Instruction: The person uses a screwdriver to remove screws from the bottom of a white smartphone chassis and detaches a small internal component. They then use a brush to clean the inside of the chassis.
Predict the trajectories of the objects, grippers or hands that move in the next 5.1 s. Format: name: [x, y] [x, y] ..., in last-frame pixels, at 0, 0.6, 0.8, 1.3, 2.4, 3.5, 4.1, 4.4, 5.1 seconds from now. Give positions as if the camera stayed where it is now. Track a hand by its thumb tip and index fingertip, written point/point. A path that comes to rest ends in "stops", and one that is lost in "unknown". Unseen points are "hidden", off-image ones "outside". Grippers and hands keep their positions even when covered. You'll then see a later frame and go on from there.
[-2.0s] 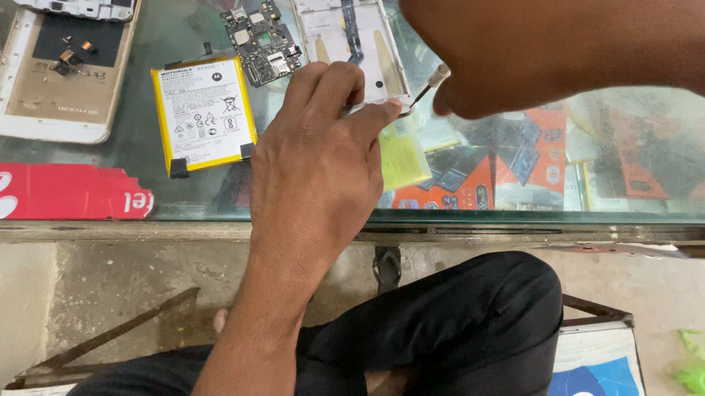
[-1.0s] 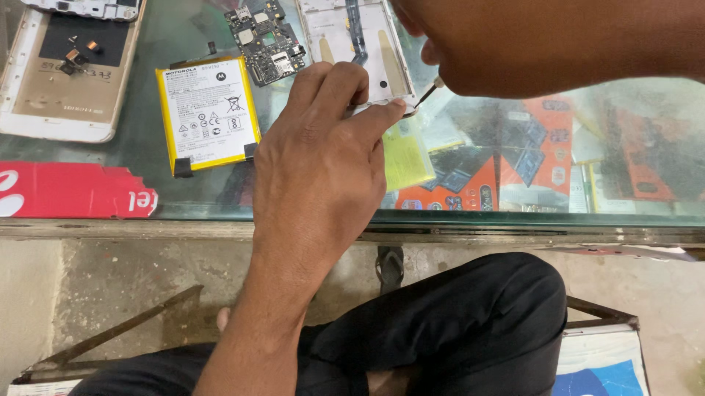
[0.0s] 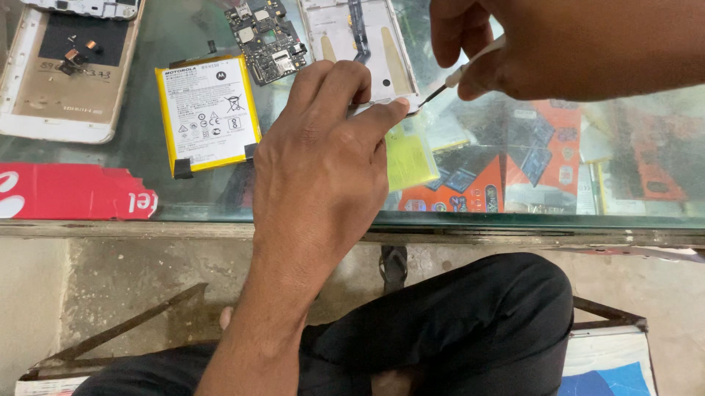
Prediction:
white precision screwdriver: [465, 72] [486, 85] [490, 91] [485, 101] [480, 103] stops
white smartphone chassis: [358, 45] [352, 50] [349, 42] [345, 52] stops
left hand: [388, 129]/[401, 102] [373, 146]/[396, 108] [365, 149]/[386, 108] [362, 152]/[381, 112] [354, 145]/[377, 114] stops
right hand: [466, 95]/[463, 58] [492, 91]/[490, 70] [492, 104]/[489, 85] [488, 110]/[480, 92] [476, 115]/[476, 96] stops

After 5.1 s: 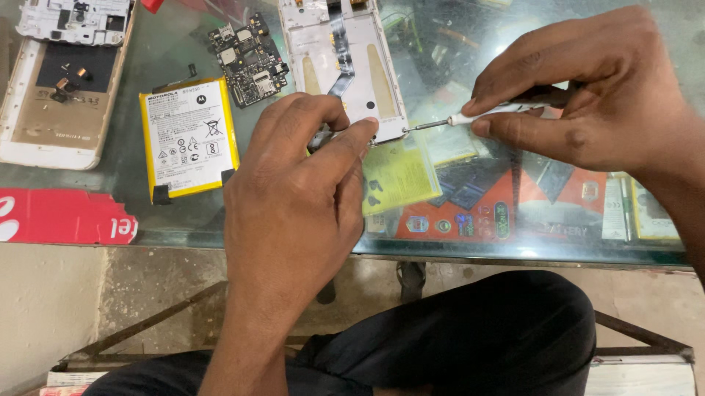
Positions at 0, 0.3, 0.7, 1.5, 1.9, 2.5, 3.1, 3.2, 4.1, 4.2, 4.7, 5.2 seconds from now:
white precision screwdriver: [487, 113] [489, 111] [487, 111] [496, 83] [494, 81] [497, 82] [499, 81] [497, 83] [493, 86] [493, 86] [492, 86] [503, 64]
white smartphone chassis: [342, 63] [342, 62] [341, 60] [341, 60] [341, 49] [351, 58] stops
small black camera module: [62, 87] [62, 87] [62, 87] [62, 87] [62, 87] [62, 87] [62, 87] [68, 86] [97, 78] [100, 78] [111, 75] [105, 91]
left hand: [351, 159]/[370, 130] [352, 160]/[371, 129] [351, 159]/[372, 128] [361, 150]/[361, 122] [385, 122]/[383, 117] [33, 75]/[21, 77] [60, 104]/[51, 88] [65, 102]/[57, 86] [77, 80]/[67, 72] [60, 72]/[61, 76] [93, 70]/[69, 73] [258, 144]/[244, 132]
right hand: [481, 129]/[479, 110] [479, 127]/[481, 107] [480, 127]/[481, 107] [487, 94]/[488, 70] [486, 94]/[487, 70] [492, 86]/[488, 71] [503, 89]/[501, 78] [496, 88]/[494, 76] [491, 89]/[488, 79] [492, 91]/[490, 80] [489, 90]/[487, 79] [514, 75]/[503, 60]

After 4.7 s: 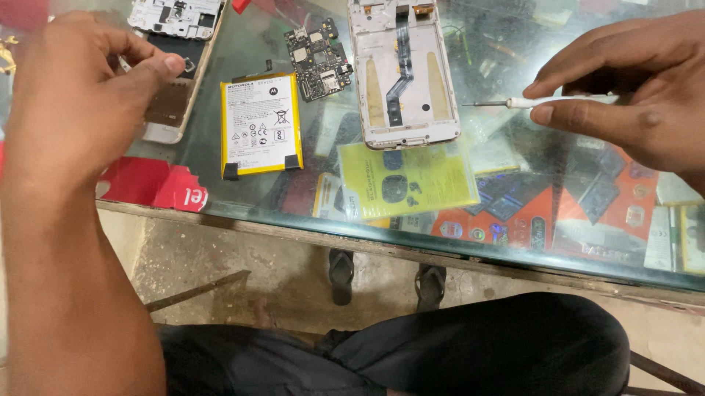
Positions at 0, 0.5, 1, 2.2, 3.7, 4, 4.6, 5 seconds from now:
white precision screwdriver: [540, 102] [553, 81] [557, 11] [469, 62] [457, 69] [458, 65] [456, 64] [449, 69]
white smartphone chassis: [403, 66] [403, 66] [409, 66] [415, 74] stops
left hand: [173, 61]/[152, 62] [313, 137]/[303, 124] [390, 180]/[393, 140] [390, 186]/[398, 143] [388, 183]/[397, 144] [391, 183]/[397, 143] [388, 187]/[396, 145] [387, 187]/[396, 147]
right hand: [536, 106]/[535, 95] [563, 93]/[553, 77] outside/[573, 7] [478, 73]/outside [453, 103]/outside [454, 109]/outside [438, 118]/outside [428, 132]/outside

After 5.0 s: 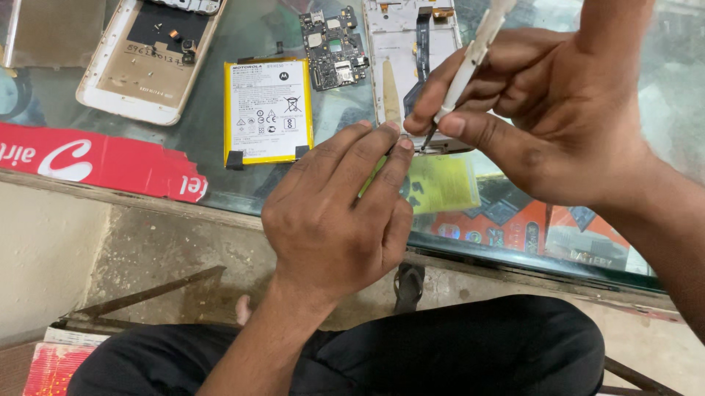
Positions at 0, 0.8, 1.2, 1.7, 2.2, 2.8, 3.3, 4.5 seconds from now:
white precision screwdriver: [467, 68] [471, 67] [469, 66] [470, 67] [472, 66] [481, 67] [469, 69] [500, 21]
left hand: [390, 185]/[403, 145] [390, 185]/[402, 143] [388, 185]/[403, 143] [391, 187]/[404, 145] [390, 188]/[403, 147] [389, 185]/[404, 144] [386, 186]/[402, 145] [389, 164]/[409, 143]
right hand: [437, 132]/outside [441, 121]/outside [440, 123]/outside [440, 122]/outside [454, 104]/outside [451, 118]/outside [454, 113]/outside [502, 32]/[503, 24]

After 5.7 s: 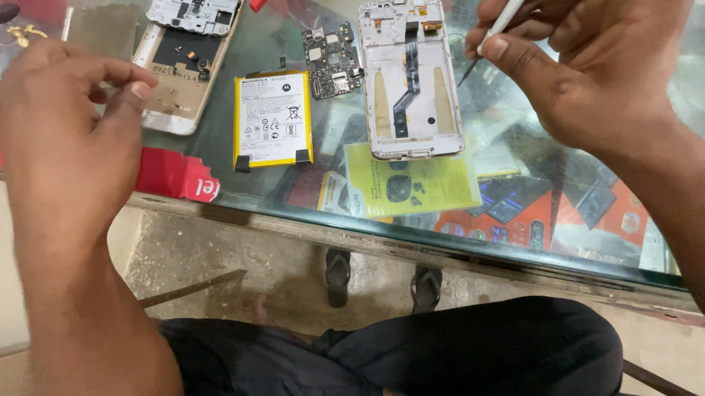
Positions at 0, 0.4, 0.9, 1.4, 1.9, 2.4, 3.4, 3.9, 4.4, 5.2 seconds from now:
white precision screwdriver: [500, 24] [497, 38] [478, 66] [478, 72] [482, 72] [481, 68] [479, 68] [474, 66] [490, 65] [492, 75]
white smartphone chassis: [410, 77] [410, 77] [412, 76] [414, 77] [415, 75] [415, 77] [415, 76] [420, 77] [425, 78] [436, 88]
left hand: [137, 98]/[139, 89] [397, 205]/[399, 175] [407, 190]/[404, 153] [408, 191]/[406, 153] [407, 189]/[405, 150] [407, 189]/[407, 150] [407, 189]/[407, 152] [408, 188]/[408, 154] [391, 185]/[396, 143] [414, 177]/[412, 126]
right hand: [498, 42]/[509, 33] [492, 72]/[512, 30] [468, 123]/outside [463, 130]/outside [476, 104]/outside [456, 117]/outside [484, 91]/outside [463, 103]/outside [478, 96]/outside [465, 124]/[489, 58]

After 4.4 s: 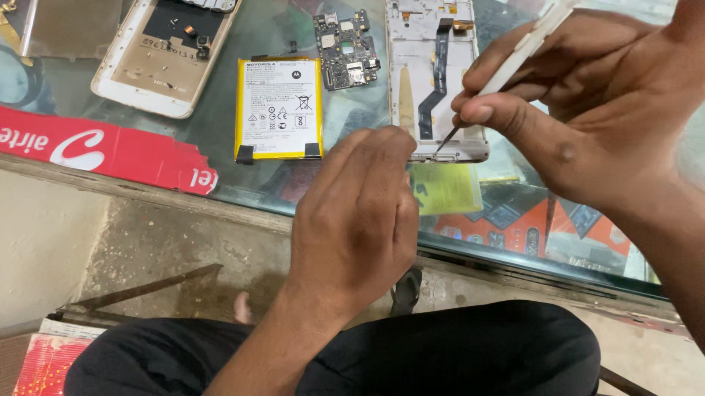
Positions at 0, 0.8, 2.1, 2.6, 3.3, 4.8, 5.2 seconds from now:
white precision screwdriver: [509, 68] [509, 79] [486, 100] [486, 96] [489, 97] [545, 90] [484, 152]
white smartphone chassis: [435, 77] [445, 88] [444, 86] [438, 82] [437, 83] [442, 85] [446, 87]
left hand: [395, 185]/[405, 142] [419, 178]/[424, 126] [419, 174]/[404, 117] [415, 169]/[400, 115] [412, 167]/[406, 122] [410, 164]/[435, 135] [420, 164]/[446, 155]
right hand: [490, 99]/outside [474, 127]/[509, 60] [451, 153]/[532, 19] [446, 165]/[535, 31] [454, 166]/[524, 27] [500, 119]/[522, 97] [518, 154]/[558, 146]

